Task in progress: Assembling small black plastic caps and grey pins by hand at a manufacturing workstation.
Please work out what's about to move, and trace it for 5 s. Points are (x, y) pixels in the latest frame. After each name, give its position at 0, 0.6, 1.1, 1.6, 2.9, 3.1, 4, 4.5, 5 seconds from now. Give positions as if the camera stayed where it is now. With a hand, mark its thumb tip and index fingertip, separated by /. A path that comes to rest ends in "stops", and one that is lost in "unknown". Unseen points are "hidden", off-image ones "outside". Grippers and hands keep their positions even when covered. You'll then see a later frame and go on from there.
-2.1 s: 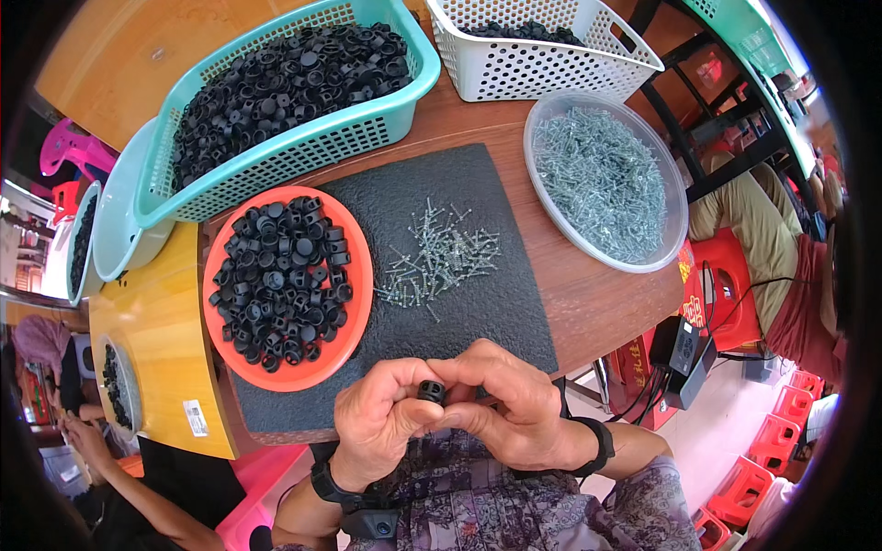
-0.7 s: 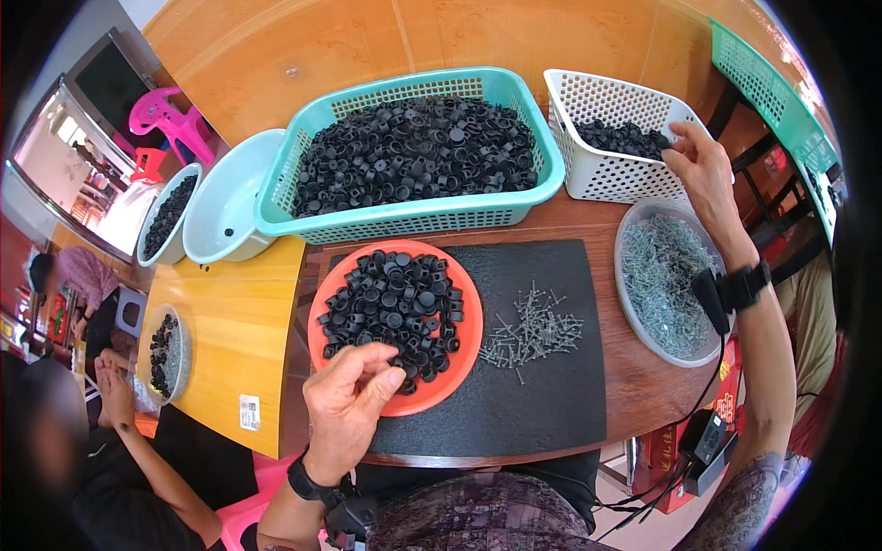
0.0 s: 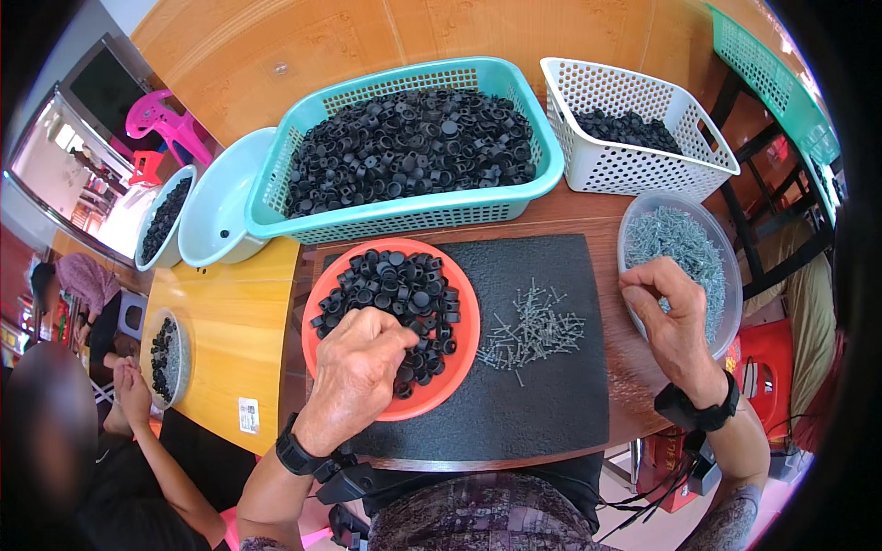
left hand: (394, 351)/(407, 337) (394, 369)/(401, 343) (395, 366)/(398, 352) (396, 376)/(397, 360) (476, 414)/(489, 400) (471, 410)/(481, 398) (495, 440)/(494, 416) (495, 437)/(480, 395) (494, 434)/(487, 397)
right hand: (632, 291)/(634, 283) (628, 327)/(624, 319) (623, 340)/(621, 334) (621, 342)/(619, 339) (543, 394)/(549, 383) (528, 394)/(538, 383) (517, 432)/(520, 417) (512, 435)/(512, 422) (512, 434)/(514, 426)

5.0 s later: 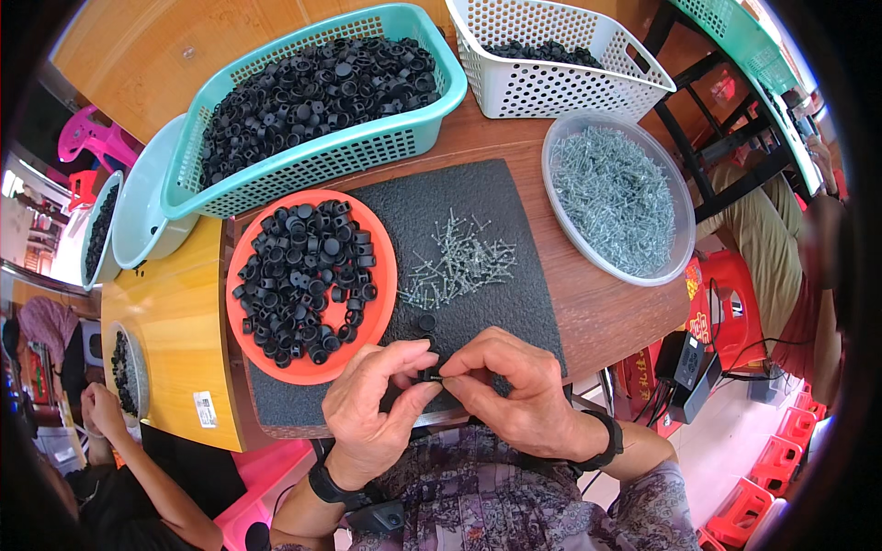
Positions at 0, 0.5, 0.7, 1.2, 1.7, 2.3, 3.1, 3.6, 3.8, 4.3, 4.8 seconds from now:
small black plastic insert: (427, 373) (435, 381) (436, 384) (437, 377) (425, 372) (407, 385) (410, 367) (420, 372) (427, 374) (430, 379) (440, 383)
grey metal pin: (436, 379) hidden hidden hidden (435, 372) (418, 386) (423, 364) (424, 371) (432, 372) (441, 377) (449, 380)
round black plastic cap: (430, 344) (430, 344) (430, 344) (430, 344) (430, 344) (435, 356) (441, 371) (441, 375) (445, 375) (460, 369) (460, 375)
left hand: (436, 384)/(417, 343) (437, 386)/(439, 350) (439, 392)/(432, 348) (447, 397)/(427, 356) (423, 385)/(419, 357) (402, 391)/(400, 371) (404, 372)/(399, 356) (407, 379)/(410, 360) (413, 382)/(415, 363) (422, 385)/(413, 367) (438, 392)/(422, 369)
right hand: (455, 381)/(453, 372) (457, 379)/(455, 367) (452, 385)/(455, 373) (456, 378)/(453, 364) (457, 384)/(458, 359) (466, 380)/(464, 355) (449, 383)/(445, 360) (448, 391)/(443, 364) (452, 392)/(447, 363) (465, 387)/(461, 353) (470, 389)/(461, 356)

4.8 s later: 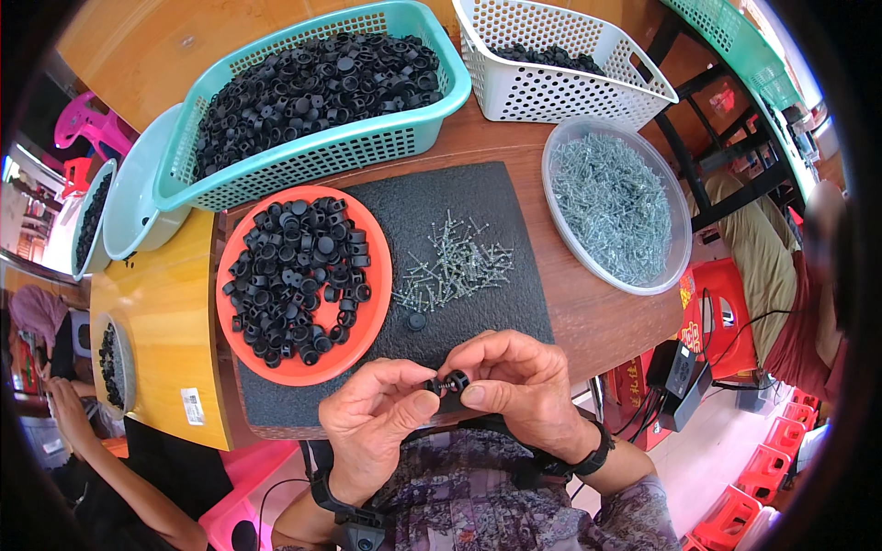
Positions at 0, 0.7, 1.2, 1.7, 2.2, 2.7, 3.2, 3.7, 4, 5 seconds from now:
left hand: (433, 396)/(416, 372) (439, 401)/(427, 377) (443, 397)/(429, 377) (444, 404)/(429, 367) (465, 406)/(435, 374) (458, 408)/(437, 372) (455, 411)/(439, 369) (458, 410)/(445, 368) (460, 403)/(450, 361) (455, 403)/(445, 373)

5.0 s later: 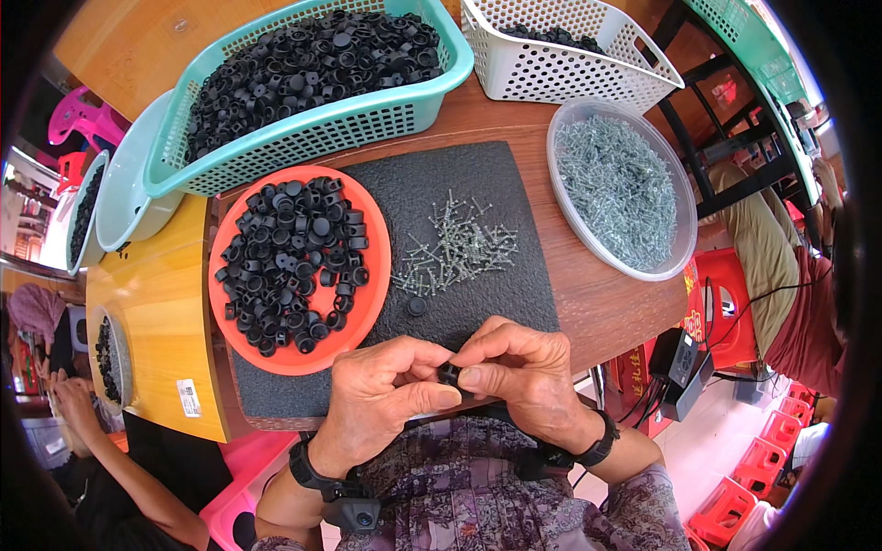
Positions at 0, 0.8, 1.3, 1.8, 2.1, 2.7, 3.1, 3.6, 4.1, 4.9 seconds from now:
round black plastic cap: (449, 373) (444, 374) (438, 379) (436, 380) (443, 380) (449, 387) (453, 393) (450, 391) (448, 382) (555, 358)
left hand: (457, 392)/(447, 361) (460, 396)/(436, 360) (443, 396)/(442, 359) (416, 386)/(449, 364) (433, 390)/(452, 370) (448, 404)/(449, 376) (454, 409)/(451, 382) (446, 402)/(453, 379) (450, 394)/(444, 368) (445, 398)/(453, 380)
right hand: (461, 378)/(456, 359) (458, 385)/(455, 364) (434, 422)/(444, 354) (445, 396)/(446, 348) (454, 392)/(455, 357) (457, 401)/(462, 368) (458, 409)/(461, 373) (450, 409)/(459, 365) (437, 415)/(452, 362) (505, 354)/(513, 330)

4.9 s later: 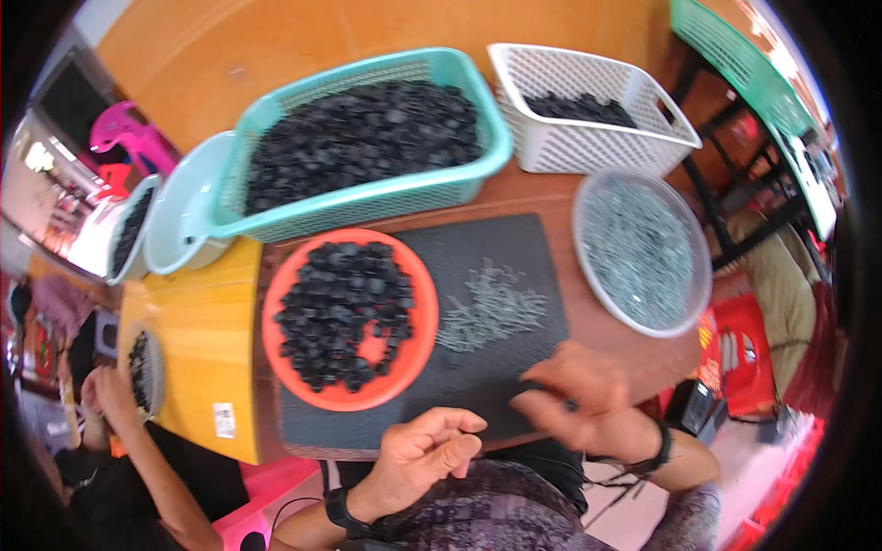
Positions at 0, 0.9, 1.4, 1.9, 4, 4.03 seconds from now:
left hand: (472, 438)/(480, 423) (446, 395)/(448, 369) (389, 375)/(380, 361) (344, 353)/(335, 345) (452, 442)/(454, 429) (452, 441)/(454, 428)
right hand: (527, 401)/(534, 381) (569, 151)/(567, 136) (530, 310)/(524, 303) unknown

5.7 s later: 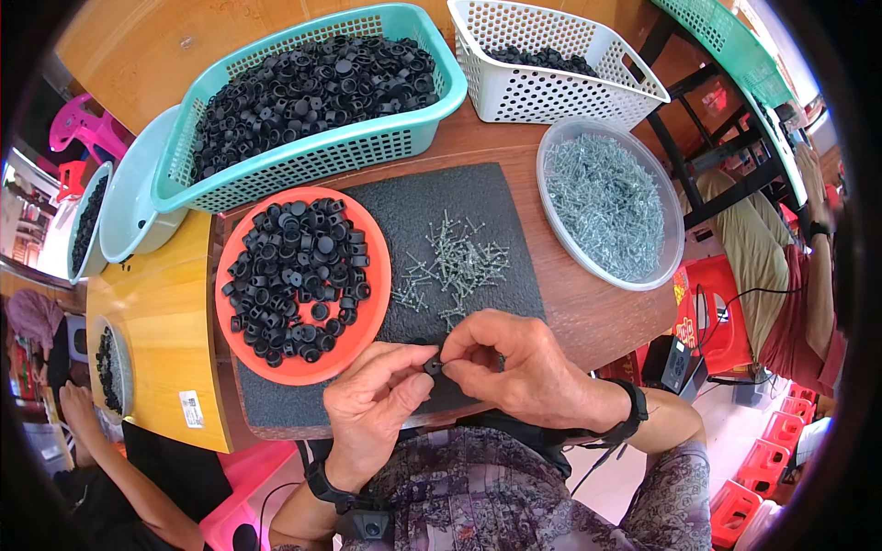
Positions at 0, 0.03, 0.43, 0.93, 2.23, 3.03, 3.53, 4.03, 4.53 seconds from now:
round black plastic cap: (416, 343) (416, 343) (416, 343) (416, 343) (431, 367) (447, 362) (444, 360) (441, 362) (436, 365)
small black plastic insert: (433, 366) (433, 367) (430, 360) (431, 366) (415, 368) (425, 368) (430, 363) (428, 366) hidden
grey metal pin: (440, 364) (440, 364) (437, 361) hidden (420, 366) (434, 366) hidden hidden hidden
left hand: (432, 381)/(426, 354) (433, 381)/(427, 354) (426, 367)/(426, 348) (435, 377)/(428, 359) (399, 373)/(407, 354) (420, 381)/(410, 358) (432, 375)/(420, 356) (433, 375)/(420, 359) (442, 384)/(424, 345)
right hand: (456, 371)/(456, 359) (456, 372)/(456, 359) (456, 365)/(456, 359) (453, 365)/(455, 357) (435, 391)/(433, 361) (457, 369)/(435, 349) (467, 351)/(437, 347) (460, 357)/(434, 346) (451, 370)/(432, 349)

